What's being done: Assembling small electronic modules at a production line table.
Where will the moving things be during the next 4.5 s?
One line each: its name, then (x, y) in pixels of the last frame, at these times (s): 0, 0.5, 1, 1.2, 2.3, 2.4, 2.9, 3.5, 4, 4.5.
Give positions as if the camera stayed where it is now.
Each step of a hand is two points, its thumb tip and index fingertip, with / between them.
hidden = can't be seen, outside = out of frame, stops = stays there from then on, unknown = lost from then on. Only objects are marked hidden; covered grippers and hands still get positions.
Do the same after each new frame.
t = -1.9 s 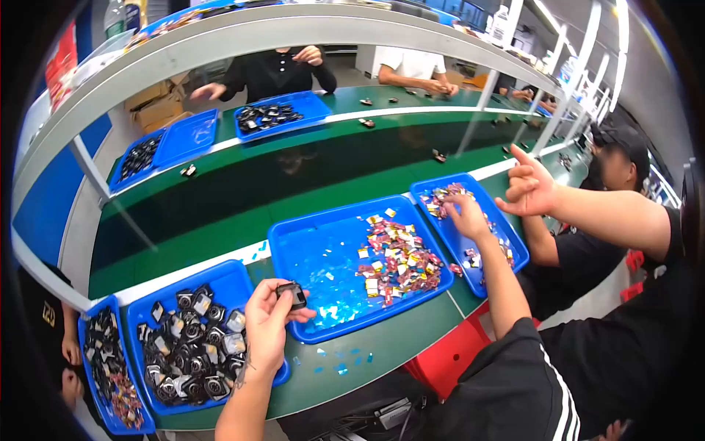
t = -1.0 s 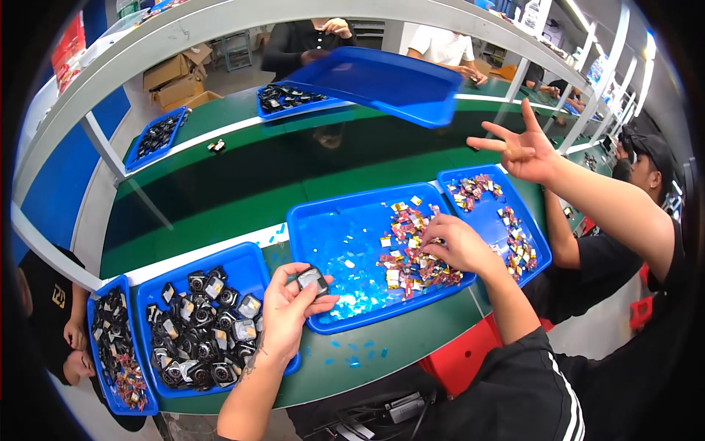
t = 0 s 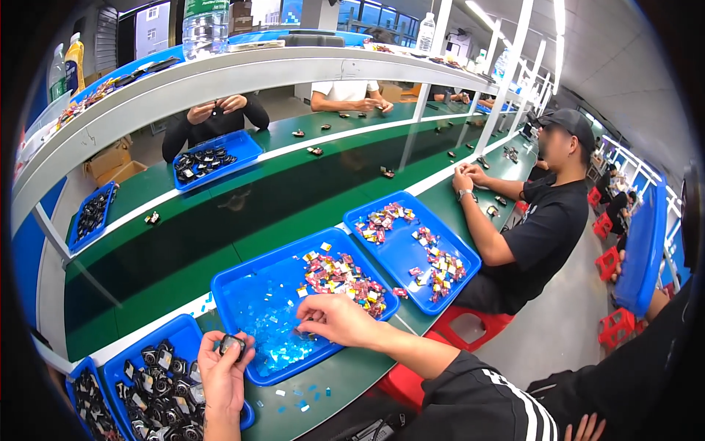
black plastic watch housing: (231, 347) (249, 346) (250, 349) (254, 347) (246, 350) (245, 348) (235, 343) (253, 334) (253, 332) (260, 330)
red circuit board with battery: (298, 332) (283, 342) (269, 341) (270, 338) (261, 335) (260, 333) (270, 324) (263, 349) (255, 347) (261, 351)
left hand: (236, 342)/(225, 330) (247, 342)/(240, 333) (268, 352)/(268, 344) (272, 350)/(270, 344) (263, 348)/(262, 340) (261, 343)/(262, 337) (233, 342)/(224, 330) (249, 339)/(251, 323) (254, 343)/(252, 327) (260, 346)/(259, 325)
right hand: (303, 328)/(301, 320) (291, 333)/(292, 327) (270, 343)/(270, 334) (271, 336)/(267, 330) (277, 343)/(276, 338) (288, 314)/(273, 303) (283, 319)/(278, 312) (267, 340)/(259, 334) (260, 336)/(250, 330) (265, 339)/(261, 334)

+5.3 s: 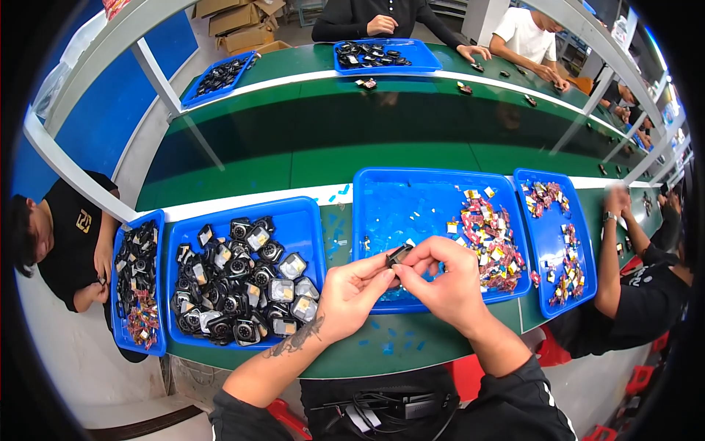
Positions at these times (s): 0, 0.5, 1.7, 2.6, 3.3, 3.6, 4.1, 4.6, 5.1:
black plastic watch housing: (401, 254) (370, 238) (360, 255) (358, 264) (311, 205) (410, 149) stops
red circuit board with battery: (395, 273) (385, 263) (359, 254) (361, 264) (307, 207) (403, 145) (408, 149) stops
black plastic watch housing: hidden hidden hidden hidden hidden hidden (358, 245) (362, 241) (369, 260)
red circuit board with battery: hidden hidden hidden hidden hidden hidden hidden (427, 281) (398, 273)
left hand: (391, 274)/(398, 247) (367, 251)/(360, 218) (391, 271)/(395, 253) (386, 272)/(384, 234) (335, 259)/(330, 230) (288, 295)/(286, 280) (350, 242)/(343, 232) (384, 274)/(393, 255) (390, 281)/(391, 271)
right hand: (401, 267)/(413, 263) (402, 273)/(407, 247) (405, 264)/(420, 243) (395, 271)/(404, 235) (396, 187)/(399, 160) (415, 152)/(426, 136) (471, 213)/(471, 205) (442, 255)/(449, 251) (397, 271)/(409, 268)

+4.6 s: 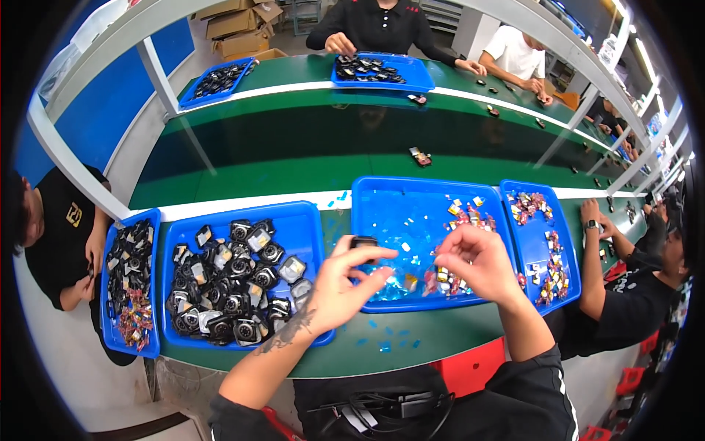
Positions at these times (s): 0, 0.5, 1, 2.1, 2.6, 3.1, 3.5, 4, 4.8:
black plastic watch housing: (363, 244) (360, 263) (367, 274) (376, 255) (384, 262) (364, 246) (371, 266) (378, 265) (383, 264)
red circuit board with battery: (424, 281) (388, 275) (391, 289) (375, 278) (380, 280) (388, 276) (389, 292) (394, 292) (380, 266)
left hand: (384, 274)/(393, 256) (390, 281)/(390, 272) (394, 281)/(400, 280) (381, 275)/(387, 245) (381, 279)/(390, 250) (361, 265)/(370, 239) (378, 284)/(388, 263) (382, 285)/(387, 269) (390, 285)/(384, 240)
right hand: (438, 257)/(444, 254) (397, 271)/(407, 268) (402, 274)/(392, 262) (390, 268)/(393, 264) (391, 268)/(414, 264) (384, 281)/(391, 276) (408, 287)/(409, 276) (408, 274)/(406, 271) (399, 276)/(409, 256)

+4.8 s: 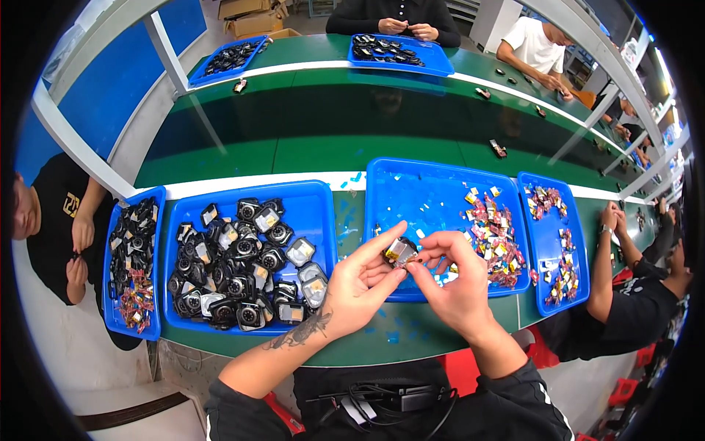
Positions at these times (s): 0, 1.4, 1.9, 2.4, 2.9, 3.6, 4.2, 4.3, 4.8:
black plastic watch housing: (402, 251) (395, 227) (402, 138) (440, 135) stops
red circuit board with battery: (399, 254) (391, 227) (395, 134) (438, 130) stops
black plastic watch housing: hidden hidden hidden (378, 239) (378, 236) (374, 244) (375, 251) stops
red circuit board with battery: hidden hidden hidden hidden hidden (487, 209) (410, 256) (408, 263) (402, 251)
left hand: (404, 273)/(400, 226) (374, 256)/(371, 221) (292, 261)/(303, 242) (378, 232)/(381, 216) (377, 237)/(381, 225) (377, 240)/(376, 227) (404, 269)/(404, 257) (404, 271)/(403, 261) (403, 259)/(403, 258)
right hand: (413, 264)/(425, 244) (410, 226)/(412, 216) (404, 143)/(415, 136) (383, 254)/(387, 258) (481, 219)/(483, 210) (491, 214)/(485, 201) (415, 255)/(415, 240) (414, 258)/(414, 246) (435, 241)/(428, 228)

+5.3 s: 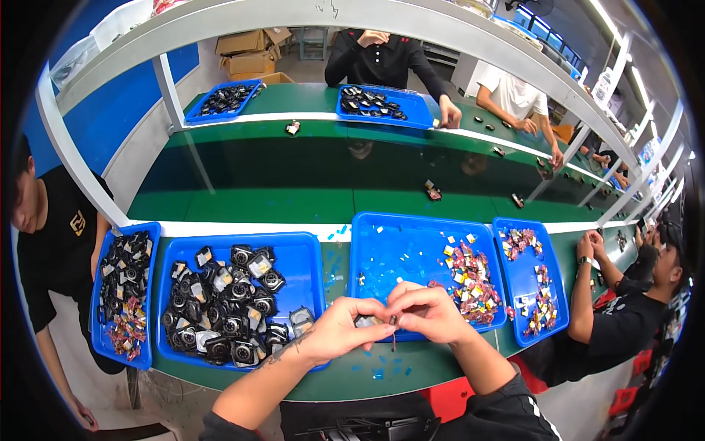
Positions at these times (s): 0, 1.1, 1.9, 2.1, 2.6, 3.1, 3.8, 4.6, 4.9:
black plastic watch housing: (369, 321) (371, 288) (384, 280) (373, 288) (367, 296) (382, 293) (376, 255) (418, 206) (418, 206)
red circuit board with battery: (393, 329) (369, 309) (382, 302) (380, 304) (378, 310) (381, 291) (369, 258) (415, 202) (415, 202)
black plastic watch housing: hidden hidden hidden hidden hidden hidden hidden (328, 274) (352, 277)
left hand: (392, 328)/(395, 326) (379, 306)/(388, 278) (370, 295)/(378, 268) (365, 295)/(374, 268) (373, 309)/(383, 294) (384, 312)/(389, 289) (339, 305)/(335, 285) (329, 265)/(329, 260) (351, 276)/(348, 258)
right hand: (396, 325)/(385, 313) (387, 302)/(390, 297) (373, 327)/(393, 301) (388, 317)/(398, 297) (402, 309)/(400, 300) (395, 309)/(406, 286) (401, 250)/(403, 220) (450, 240)/(451, 235) (459, 267)/(460, 257)

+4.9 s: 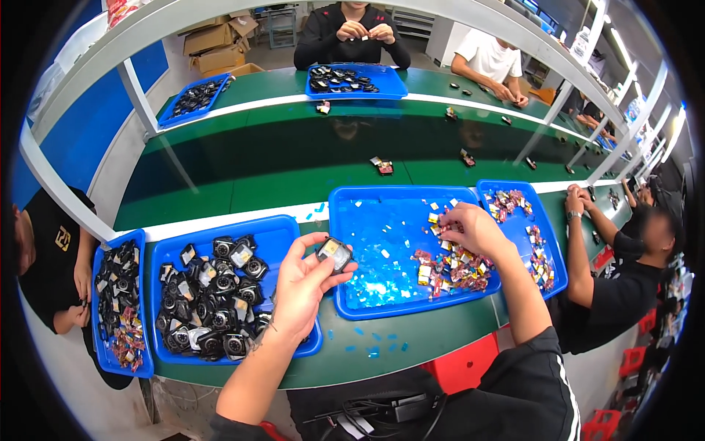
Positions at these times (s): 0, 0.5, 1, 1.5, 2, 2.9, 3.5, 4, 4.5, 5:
black plastic watch housing: (334, 255) (325, 257) (354, 291) (347, 283) (352, 286) (357, 266) (362, 271) (356, 262) (357, 267) (368, 290)
red circuit board with battery: hidden (455, 209) (386, 289) (379, 290) (380, 296) (360, 288) (360, 288) (366, 286) (370, 293) (360, 279)
left hand: (332, 254)/(328, 236) (336, 266)/(328, 235) (370, 301)/(383, 286) (373, 299)/(372, 289) (372, 299)/(372, 290) (355, 286)/(358, 249) (358, 288)/(364, 253) (351, 275)/(352, 244) (356, 296)/(368, 272) (366, 298)/(371, 286)
right hand: (447, 235)/(447, 224) (460, 207)/(459, 208) (394, 274)/(384, 278) (384, 291)/(385, 285) (400, 258)/(397, 246) (367, 279)/(367, 272) (367, 280)/(371, 276) (380, 292)/(383, 280) (384, 286)/(383, 277) (379, 294)/(386, 275)

